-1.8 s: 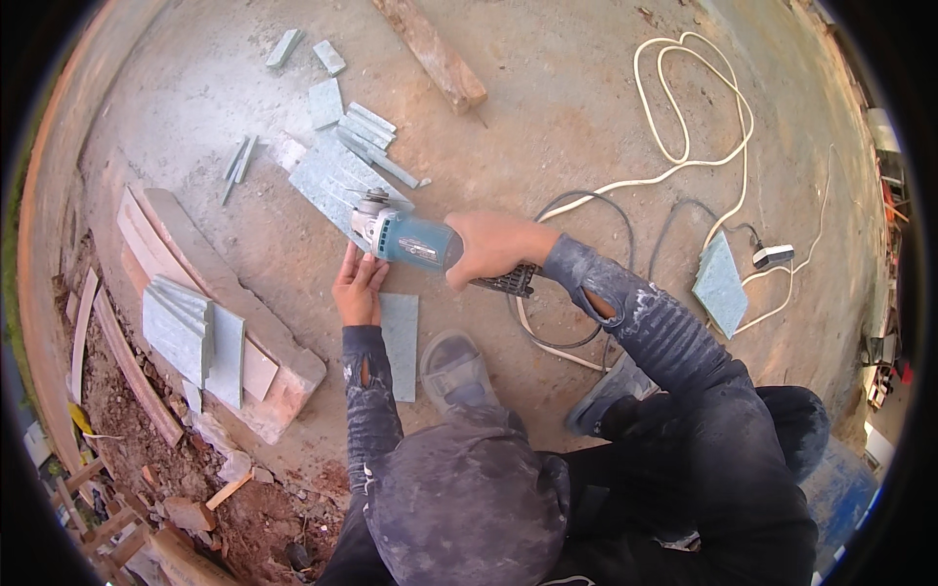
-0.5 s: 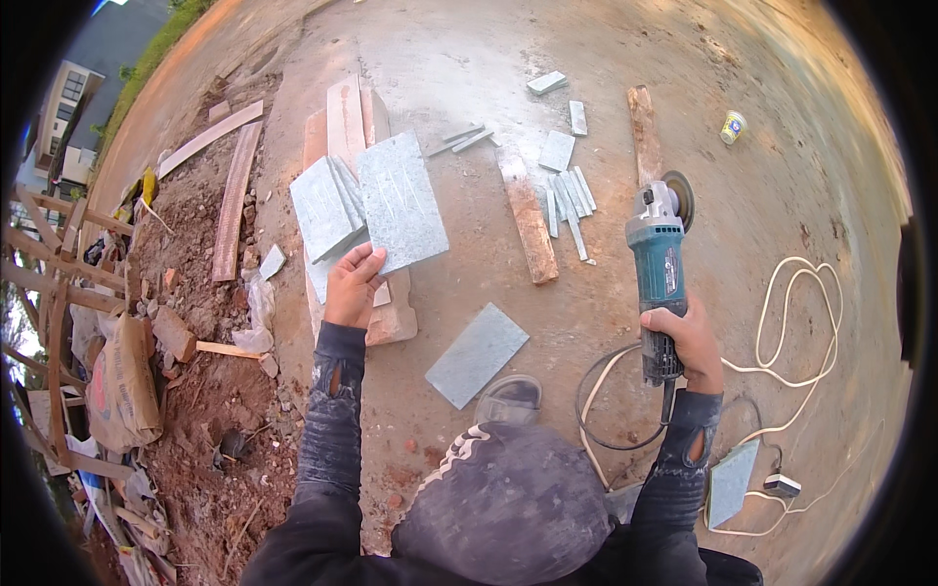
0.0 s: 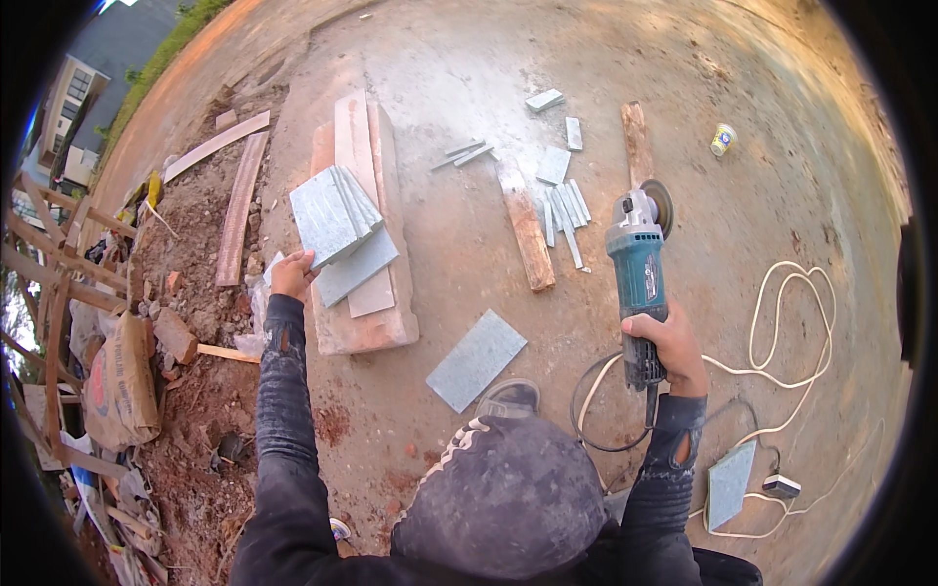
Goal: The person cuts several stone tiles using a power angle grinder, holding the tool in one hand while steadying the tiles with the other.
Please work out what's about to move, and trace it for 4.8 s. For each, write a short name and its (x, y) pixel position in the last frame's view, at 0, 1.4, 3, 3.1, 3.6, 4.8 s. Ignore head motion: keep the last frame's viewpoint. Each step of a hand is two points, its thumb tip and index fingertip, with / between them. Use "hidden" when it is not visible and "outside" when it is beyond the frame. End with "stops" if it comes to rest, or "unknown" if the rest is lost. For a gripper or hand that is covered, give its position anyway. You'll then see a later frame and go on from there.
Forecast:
teal angle grinder: (639, 275) (650, 306) (661, 304) (656, 304) (647, 305) (509, 290)
blue-grey rectangular stone tile: (476, 360) (463, 334) (511, 266) (520, 260) (523, 235) (520, 228)
left hand: (309, 251)/(311, 249) (457, 334)/(467, 317) (484, 260)/(491, 250) (499, 251)/(498, 245) (505, 223)/(503, 222) (493, 290)/(497, 286)
right hand: (631, 323)/(633, 309) (640, 335)/(642, 329) (645, 341)/(648, 334) (642, 339)/(646, 332) (634, 341)/(639, 333) (503, 324)/(522, 312)

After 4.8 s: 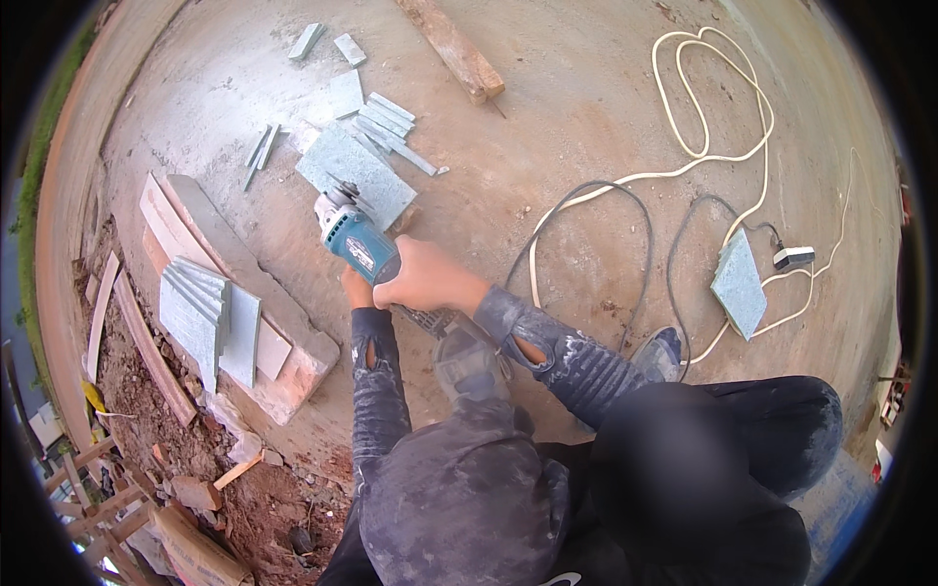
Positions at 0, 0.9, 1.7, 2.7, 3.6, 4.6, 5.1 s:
teal angle grinder: (372, 255) (342, 231) (365, 238) (376, 225) (409, 216) (437, 168) (421, 164)
blue-grey rectangular stone tile: (359, 176) (362, 177) (361, 176) (362, 165) (347, 166) (284, 224) (181, 329)
left hand: (376, 252)/(377, 244) (373, 246)/(374, 235) (374, 250)/(374, 241) (375, 243)/(371, 230) (377, 238)/(373, 230) (315, 264)/(316, 255) (185, 349)/(192, 344)
right hand: (388, 295)/(405, 263) (351, 273)/(378, 240) (375, 283)/(399, 250) (387, 269)/(407, 236) (442, 247)/(447, 213) (452, 223)/(456, 200) (446, 235)/(452, 206)

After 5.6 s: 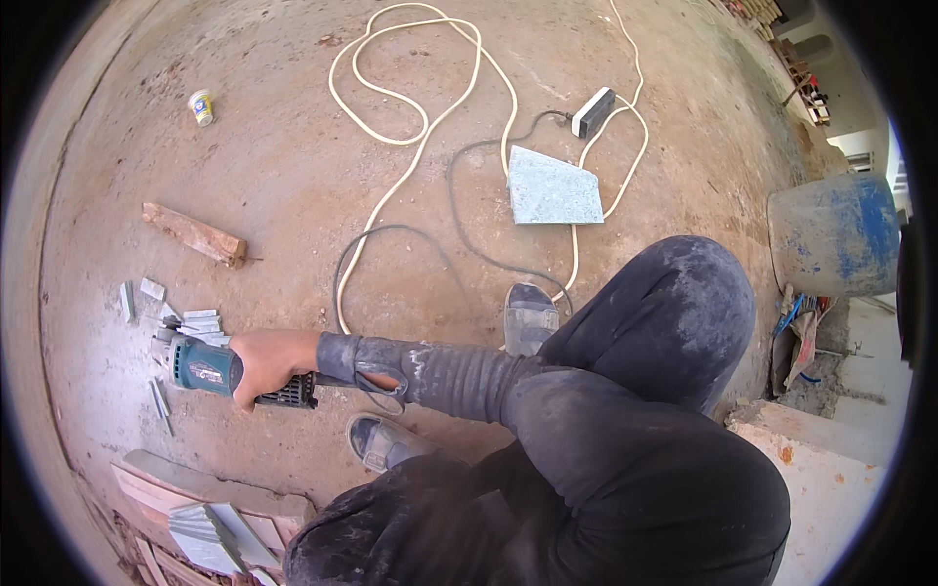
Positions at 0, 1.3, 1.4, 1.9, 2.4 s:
teal angle grinder: (214, 369) (289, 207) (306, 177) (305, 184) (302, 188)
left hand: (228, 568)/(232, 567) (275, 418)/(267, 405) (233, 506)/(229, 506) (207, 549)/(211, 540) (214, 551)/(213, 541)
right hand: (251, 408)/(250, 376) (297, 241)/(309, 224) (311, 215)/(325, 194) (311, 218)/(329, 177) (315, 219)/(327, 174)

